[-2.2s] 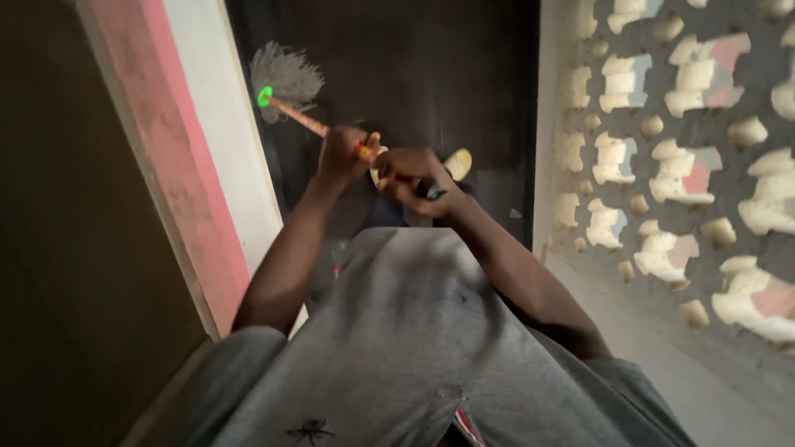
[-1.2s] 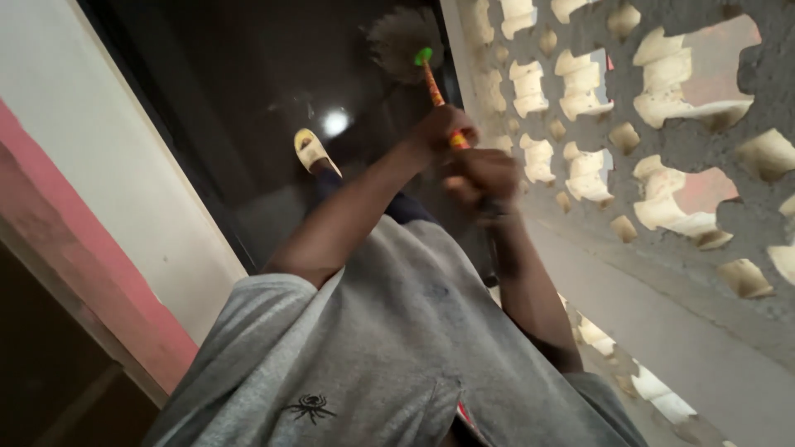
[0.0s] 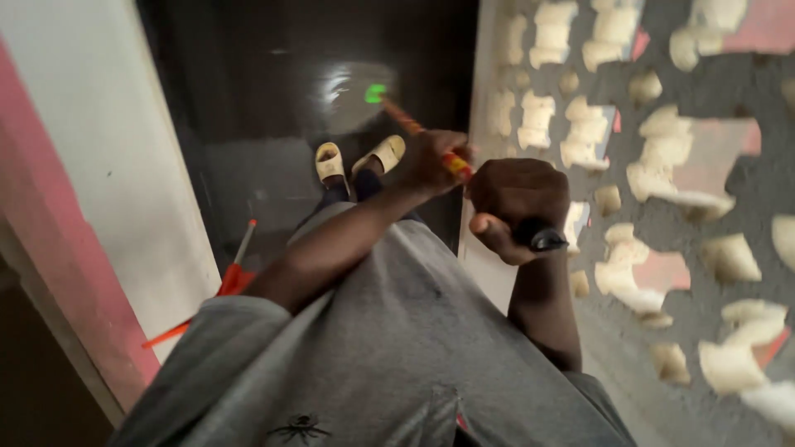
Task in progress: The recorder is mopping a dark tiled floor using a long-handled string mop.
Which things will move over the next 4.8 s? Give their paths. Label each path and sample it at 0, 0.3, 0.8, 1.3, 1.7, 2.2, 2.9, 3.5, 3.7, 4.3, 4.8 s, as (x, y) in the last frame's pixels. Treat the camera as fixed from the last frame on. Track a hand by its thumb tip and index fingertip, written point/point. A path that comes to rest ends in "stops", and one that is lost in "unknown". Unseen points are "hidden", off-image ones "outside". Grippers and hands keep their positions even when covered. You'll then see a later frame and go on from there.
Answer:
string mop with red and yellow handle: (425, 137) (472, 147) (320, 150) (354, 146) (466, 137) outside outside outside outside outside outside
left hand: (476, 158)/(459, 157) (506, 176)/(496, 169) (389, 168)/(376, 160) (436, 173)/(420, 157) (495, 175)/(485, 168) (430, 80)/(424, 70) (417, 68)/(401, 59) outside outside outside outside
right hand: (470, 209)/(484, 214) (496, 193)/(504, 200) (413, 186)/(415, 192) (458, 191)/(463, 201) (464, 194)/(482, 211) (323, 50)/(356, 86) outside outside outside unknown

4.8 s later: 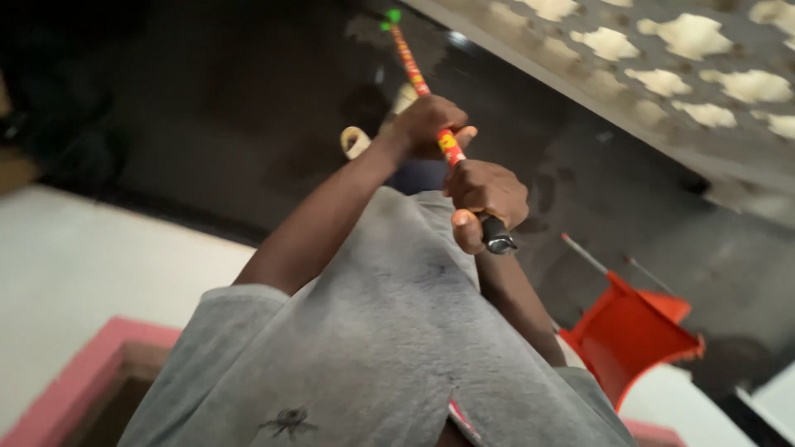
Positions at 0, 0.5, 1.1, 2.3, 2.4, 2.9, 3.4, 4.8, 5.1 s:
string mop with red and yellow handle: (427, 99) (352, 21) outside (265, 84) (311, 110) (305, 110) outside (234, 84) outside
left hand: (471, 133)/(447, 134) (413, 77)/(389, 85) (209, 13)/(190, 26) (337, 131)/(313, 127) (369, 153)/(348, 147) (371, 157)/(352, 154) (205, 45)/(189, 52) (314, 123)/(293, 124) (192, 34)/(172, 43)
right hand: (456, 210)/(467, 210) (323, 113)/(360, 127) (17, 42)/(79, 69) (192, 192)/(236, 216) (244, 217)/(285, 232) (304, 229)/(327, 235) (71, 106)/(100, 95) (228, 214)/(253, 212) (77, 94)/(109, 98)

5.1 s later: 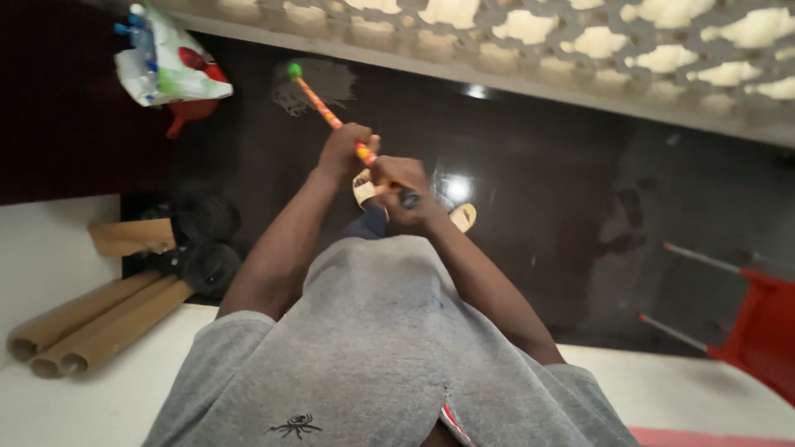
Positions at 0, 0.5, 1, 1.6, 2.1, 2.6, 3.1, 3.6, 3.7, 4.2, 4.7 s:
string mop with red and yellow handle: (338, 127) (330, 144) (569, 172) (614, 157) (588, 132) (680, 162) outside (785, 243) (762, 246) (585, 225) (499, 240)
left hand: (377, 139)/(362, 149) (368, 155)/(351, 164) (562, 188)/(541, 188) (581, 169)/(580, 167) (566, 162)/(543, 166) (640, 172)/(615, 175) (786, 234)/(762, 230) (748, 265)/(726, 262) (730, 262)/(707, 259) (581, 227)/(562, 232) (499, 241)/(485, 246)
right hand: (377, 185)/(385, 186) (364, 225)/(372, 216) (570, 238)/(586, 252) (701, 195)/(685, 191) (595, 215)/(612, 210) (742, 232)/(757, 245) outside outside outside (632, 300)/(644, 302) (550, 334)/(569, 333)

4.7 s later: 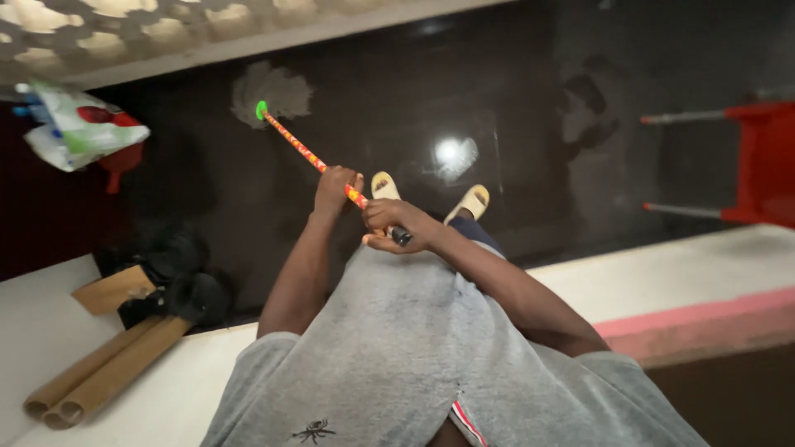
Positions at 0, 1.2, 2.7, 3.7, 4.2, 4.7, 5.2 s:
string mop with red and yellow handle: (320, 166) (632, 186) (434, 189) (235, 218) (146, 220) (104, 256) (138, 273)
left hand: (362, 173)/(352, 183) (641, 221)/(630, 217) (471, 199)/(459, 201) (321, 197)/(311, 209) (244, 215)/(240, 212) (189, 238)/(184, 245) (231, 237)/(231, 245)
right hand: (368, 239)/(388, 232) (778, 262)/(758, 265) (409, 277)/(448, 272) (294, 254)/(307, 245) (190, 254)/(187, 243) (163, 287)/(165, 281) (156, 306)/(187, 302)

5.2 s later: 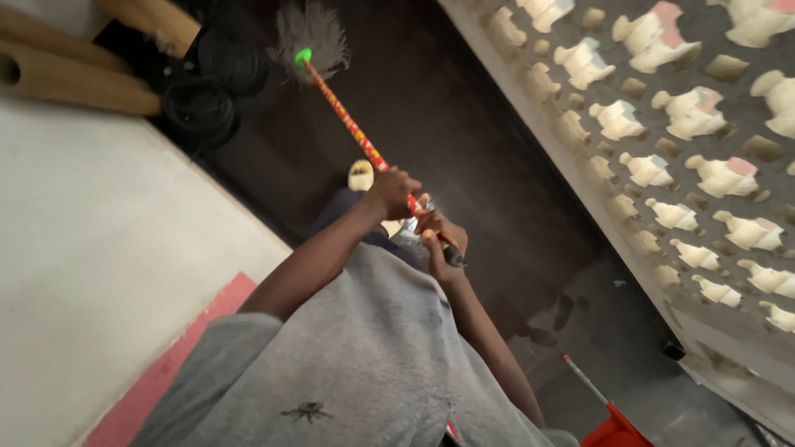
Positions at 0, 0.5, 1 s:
string mop with red and yellow handle: (368, 149) (306, 81) (326, 51)
left hand: (426, 197)/(410, 197) (365, 147)/(352, 144) (363, 109)/(338, 109)
right hand: (426, 230)/(428, 243) (352, 159)/(350, 160) (336, 121)/(360, 145)

